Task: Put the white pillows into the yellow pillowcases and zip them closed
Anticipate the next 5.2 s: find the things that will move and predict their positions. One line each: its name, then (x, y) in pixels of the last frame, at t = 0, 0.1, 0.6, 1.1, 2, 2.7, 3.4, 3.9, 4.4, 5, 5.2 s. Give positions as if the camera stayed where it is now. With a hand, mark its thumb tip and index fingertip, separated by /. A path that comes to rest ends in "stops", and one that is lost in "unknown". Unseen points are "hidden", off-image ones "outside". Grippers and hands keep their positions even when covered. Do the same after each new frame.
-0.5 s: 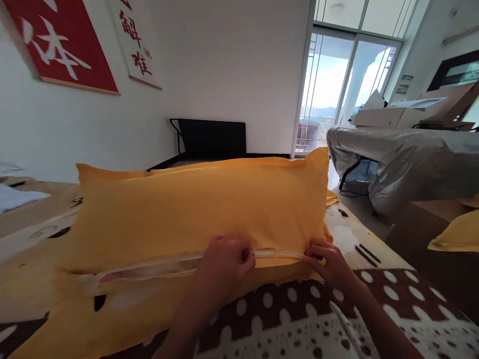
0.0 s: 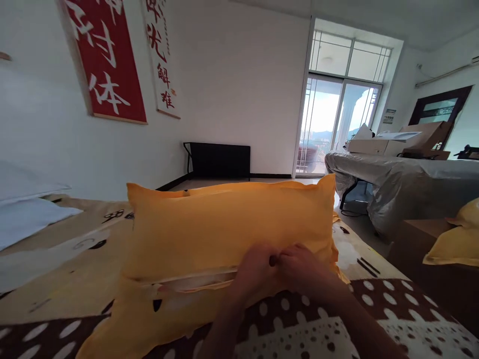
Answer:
pillow in yellow rabbit pillowcase: (228, 249) (230, 254) (239, 258) (244, 255) (248, 257) (243, 257) (240, 259) (245, 259) (243, 255) stops
left hand: (276, 266)/(277, 270) (276, 266)/(279, 268) (267, 284)/(268, 288) (253, 281)/(254, 283) (243, 284)/(245, 289) (228, 292)/(227, 305) (232, 330)/(236, 334) (230, 327)/(230, 343) (207, 311)/(209, 321) (188, 292)/(189, 299) (177, 294)/(178, 303)
right hand: (287, 265)/(282, 267) (280, 264)/(276, 270) (279, 276)/(282, 277) (277, 277)/(284, 277) (278, 278)/(284, 278) (278, 277)/(284, 277) (236, 298)/(233, 303) (224, 307)/(221, 316) (225, 301)/(226, 306) (231, 289)/(230, 292) (232, 286)/(231, 290)

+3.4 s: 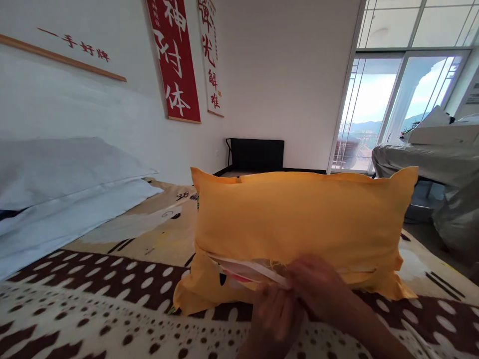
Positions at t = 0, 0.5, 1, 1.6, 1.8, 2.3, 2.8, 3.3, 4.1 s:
left hand: (292, 299)/(296, 304) (289, 296)/(291, 310) (268, 277)/(271, 286) (250, 258)/(251, 264) (242, 258)/(244, 265) (228, 254)/(228, 262) (214, 253)/(216, 258) (207, 252)/(207, 260) (239, 257)/(242, 252)
right hand: (296, 272)/(292, 276) (282, 278)/(278, 285) (283, 273)/(283, 277) (285, 264)/(284, 267) (286, 262)/(284, 266) (287, 262)/(285, 265) (286, 263)/(285, 266) (286, 266)/(285, 271) (286, 288)/(282, 278)

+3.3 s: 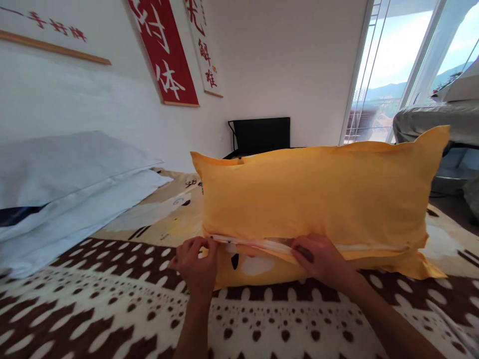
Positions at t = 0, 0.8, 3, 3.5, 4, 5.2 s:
pillow in yellow rabbit pillowcase: (312, 219) (307, 219) (319, 261) (314, 258) (311, 257) (325, 260)
left hand: (209, 239)/(210, 246) (242, 243)/(246, 237) (205, 133)/(203, 133) unknown
right hand: (294, 251)/(293, 256) (295, 273)/(290, 263) outside unknown

